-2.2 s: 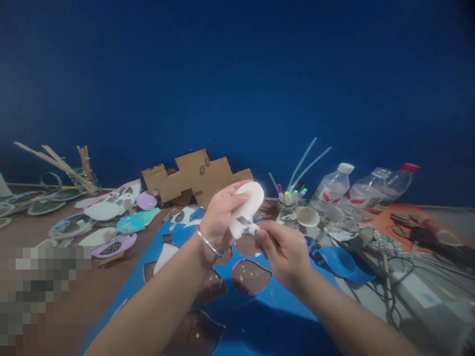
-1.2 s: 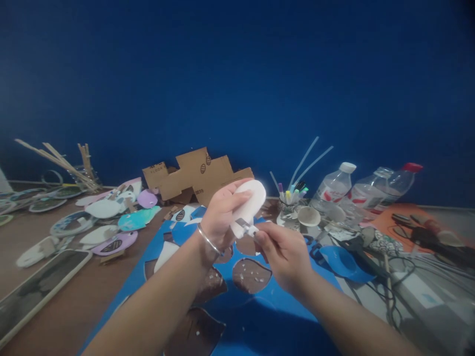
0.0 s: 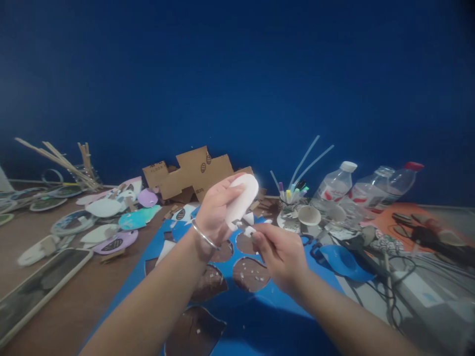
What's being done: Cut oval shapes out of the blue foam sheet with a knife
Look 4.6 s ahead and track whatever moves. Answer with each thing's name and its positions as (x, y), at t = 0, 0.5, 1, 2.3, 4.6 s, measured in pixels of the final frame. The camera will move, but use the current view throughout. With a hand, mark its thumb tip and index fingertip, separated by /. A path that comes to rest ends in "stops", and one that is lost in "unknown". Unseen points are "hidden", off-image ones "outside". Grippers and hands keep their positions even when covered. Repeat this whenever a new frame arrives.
white teardrop foam piece: (242, 197) (243, 198) (243, 198) (245, 196) (158, 246)
white utility knife: (252, 232) (250, 234) (250, 235) (287, 222) (262, 238)
left hand: (246, 187)/(250, 177) (247, 187)/(251, 178) (248, 188)/(252, 179) (243, 190)/(234, 170) (167, 249)/(151, 239)
right hand: (256, 234)/(252, 247) (254, 235)/(253, 250) (254, 235)/(251, 249) (269, 206)/(269, 201) (251, 222)/(250, 225)

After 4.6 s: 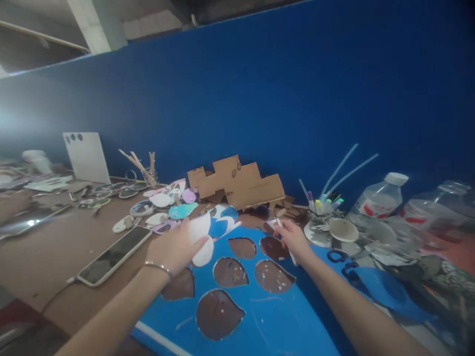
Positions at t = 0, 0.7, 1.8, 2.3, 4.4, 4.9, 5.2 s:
white teardrop foam piece: (198, 229) (195, 234) (188, 211) (225, 225) (214, 207) (218, 206) (214, 204)
white utility knife: (286, 241) (283, 244) (283, 243) (283, 241) (278, 224) (278, 222) (270, 219)
blue and white foam cutout: (203, 253) (197, 244) (185, 216) (172, 219) stops
left hand: (205, 233)/(193, 224) (202, 242)/(195, 221) (193, 220)/(189, 199) (227, 235)/(233, 216) (186, 216)/(182, 215) (220, 213)/(216, 197) (216, 210)/(210, 191)

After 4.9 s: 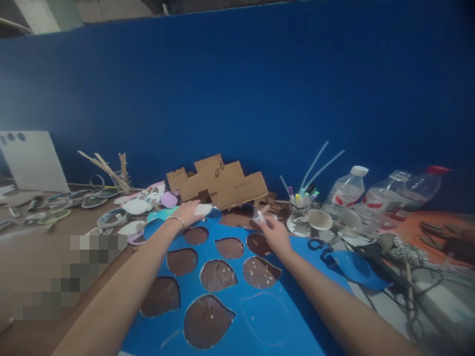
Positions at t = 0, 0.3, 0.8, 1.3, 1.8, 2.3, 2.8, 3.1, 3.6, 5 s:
white teardrop foam piece: (202, 210) (198, 207) (212, 220) (268, 277) (266, 282) (271, 285) (271, 285) (272, 284) (283, 260) (283, 260)
white utility knife: (263, 220) (255, 218) (242, 216) (290, 242) (308, 243) (274, 235) (279, 237) (291, 241) stops
blue foam sheet with cut-out holes: (247, 293) (247, 293) (229, 295) (226, 299) (223, 288) (221, 284) stops
left hand: (204, 216)/(200, 200) (200, 214)/(193, 194) (217, 231)/(213, 206) (275, 303)/(268, 257) (275, 314)/(267, 260) (277, 320)/(262, 279) (280, 316)/(267, 281) (272, 309)/(268, 284) (269, 305)/(276, 278) (270, 303)/(279, 274)

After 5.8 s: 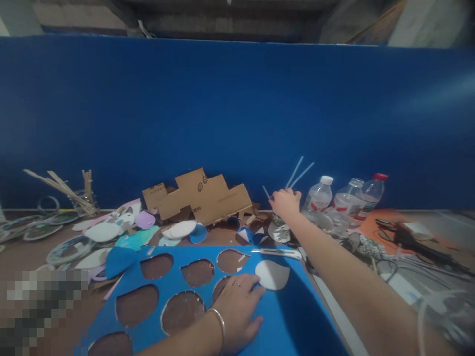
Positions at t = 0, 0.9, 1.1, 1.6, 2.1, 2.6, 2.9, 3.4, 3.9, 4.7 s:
white teardrop foam piece: (272, 274) (272, 274) (272, 274) (272, 274) (272, 274) (272, 274) (272, 274) (272, 289) (274, 293) (277, 292)
white marker with purple ends: hidden (236, 245) (235, 240) (278, 262) (286, 270) (307, 253) (286, 264) (286, 286) (286, 286) (317, 263)
left hand: (264, 324)/(269, 291) (246, 263)/(256, 266) (242, 259)/(248, 262) (259, 288)/(258, 292) (265, 297)/(265, 299) (255, 305)/(249, 306) outside/(243, 346) outside/(245, 350) (266, 353)/(265, 327) (275, 332)/(273, 333)
right hand: (273, 198)/(276, 200) (254, 265)/(254, 272) (245, 277)/(243, 270) (275, 245)/(278, 277) (280, 257)/(284, 287) (299, 236)/(288, 254) (269, 257)/(265, 257) (281, 306)/(275, 276) (284, 319)/(276, 276) (309, 251)/(298, 245)

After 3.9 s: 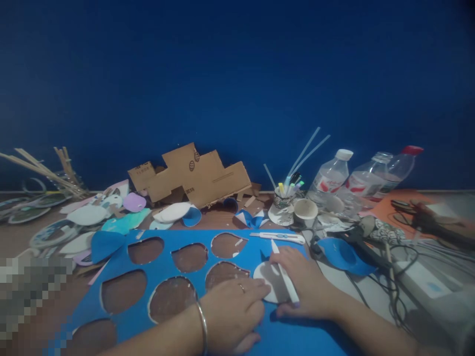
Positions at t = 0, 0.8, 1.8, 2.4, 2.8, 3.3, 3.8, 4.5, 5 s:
white teardrop foam piece: (271, 282) (276, 278) (256, 238) (249, 241) (250, 247) (278, 283) (277, 280) (276, 276) (274, 276)
white marker with purple ends: (285, 274) (322, 249) (311, 263) (312, 254) (312, 255) (316, 253) (316, 254) (319, 251) (307, 244)
left hand: (259, 345)/(259, 317) (270, 324)/(267, 323) (244, 254)/(254, 239) (232, 254)/(257, 236) (234, 263)/(262, 244) (272, 312)/(267, 292) (286, 351)/(278, 336) outside/(280, 329) outside/(281, 323)
right hand: (280, 310)/(273, 264) (314, 239)/(301, 231) (292, 256)/(290, 244) (293, 247)/(292, 240) (293, 247)/(291, 242) (298, 241)/(295, 237) (298, 242)/(295, 237) (306, 238)/(296, 233) (285, 247)/(281, 244)

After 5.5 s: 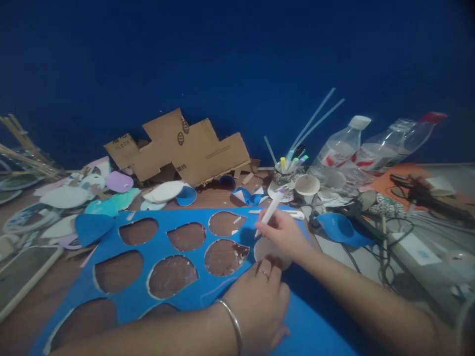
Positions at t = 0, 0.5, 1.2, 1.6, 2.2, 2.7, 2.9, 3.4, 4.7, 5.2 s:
white marker with purple ends: (269, 212) (264, 220) (259, 217) (259, 217) (259, 217) (260, 217) (262, 215) (265, 215) (271, 208) (281, 201)
left hand: (293, 334)/(278, 290) (290, 324)/(279, 288) (293, 319)/(281, 287) (292, 321)/(280, 289) (292, 319)/(281, 286) (293, 319)/(280, 281) (293, 317)/(279, 283) (293, 317)/(280, 282) (284, 302)/(277, 278) (276, 275)/(265, 252)
right hand: (257, 224)/(260, 221) (254, 229)/(256, 233) (252, 225)/(254, 230) (251, 226)/(254, 231) (252, 225)/(253, 230) (253, 225)/(259, 231) (255, 222)/(263, 230) (257, 221)/(265, 229) (263, 210)/(266, 218) (273, 200)/(274, 207)

